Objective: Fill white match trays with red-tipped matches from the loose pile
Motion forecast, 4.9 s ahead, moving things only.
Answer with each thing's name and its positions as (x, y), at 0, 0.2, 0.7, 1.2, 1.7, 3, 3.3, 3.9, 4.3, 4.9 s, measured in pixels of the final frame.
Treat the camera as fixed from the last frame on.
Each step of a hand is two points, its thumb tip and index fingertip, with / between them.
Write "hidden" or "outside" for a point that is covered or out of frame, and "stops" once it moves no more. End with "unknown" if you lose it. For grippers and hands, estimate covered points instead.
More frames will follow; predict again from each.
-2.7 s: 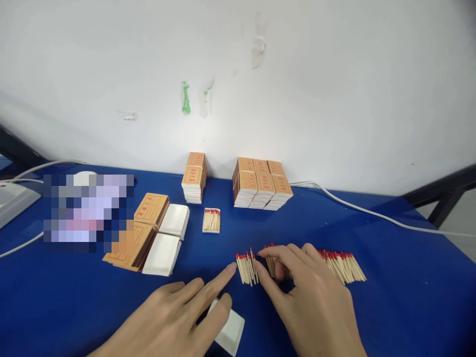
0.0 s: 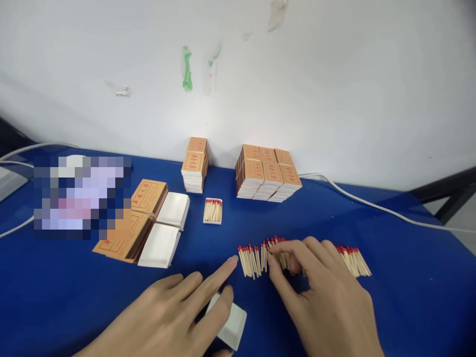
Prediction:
right hand: (271, 252)/(276, 261) (270, 253)/(277, 265) (275, 254)/(276, 268) (278, 269)/(282, 276) (284, 284)/(287, 297) (275, 255)/(274, 263) (278, 259)/(276, 271) (259, 246)/(265, 264) (280, 249)/(280, 262) (280, 253)/(280, 263)

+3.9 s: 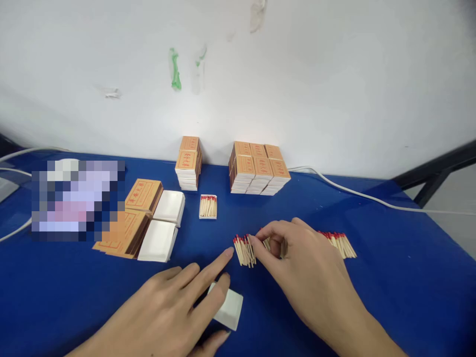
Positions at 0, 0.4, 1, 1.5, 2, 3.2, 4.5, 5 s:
left hand: (220, 316)/(228, 280) (225, 318)/(229, 281) (223, 313)/(229, 279) (223, 316)/(229, 278) (221, 313)/(229, 278) (226, 323)/(229, 280) stops
right hand: (253, 235)/(259, 251) (273, 236)/(274, 249) (272, 241)/(273, 249) (275, 240)/(277, 255) (274, 238)/(273, 251) (272, 239)/(272, 250) (265, 240)/(270, 250) (271, 243)/(274, 258)

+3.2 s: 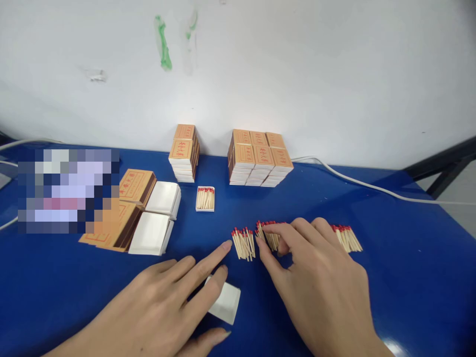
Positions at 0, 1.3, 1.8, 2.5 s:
right hand: (272, 233)/(271, 244) (264, 233)/(269, 244) (270, 237)/(273, 252) (264, 234)/(266, 252)

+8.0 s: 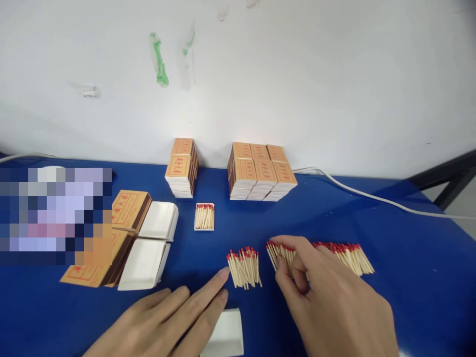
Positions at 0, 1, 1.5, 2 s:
left hand: (196, 336)/(227, 296) (205, 343)/(227, 296) stops

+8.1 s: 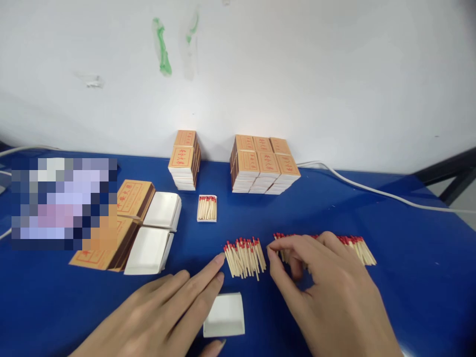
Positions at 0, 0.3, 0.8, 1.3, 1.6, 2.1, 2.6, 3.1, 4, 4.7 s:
left hand: (206, 320)/(224, 279) (209, 320)/(223, 281) (213, 324)/(225, 279) (212, 322)/(226, 279) (213, 324)/(224, 280) (210, 320)/(224, 279) (213, 337)/(227, 284) (219, 344)/(231, 285) (208, 342)/(218, 286) (205, 314)/(220, 281)
right hand: (282, 246)/(277, 259) (288, 246)/(290, 265) (282, 249)/(278, 265) (283, 245)/(288, 268) (282, 251)/(286, 269) (279, 246)/(281, 266) (271, 247)/(272, 260) (253, 250)/(273, 262) (240, 254)/(256, 253) (245, 257)/(255, 260)

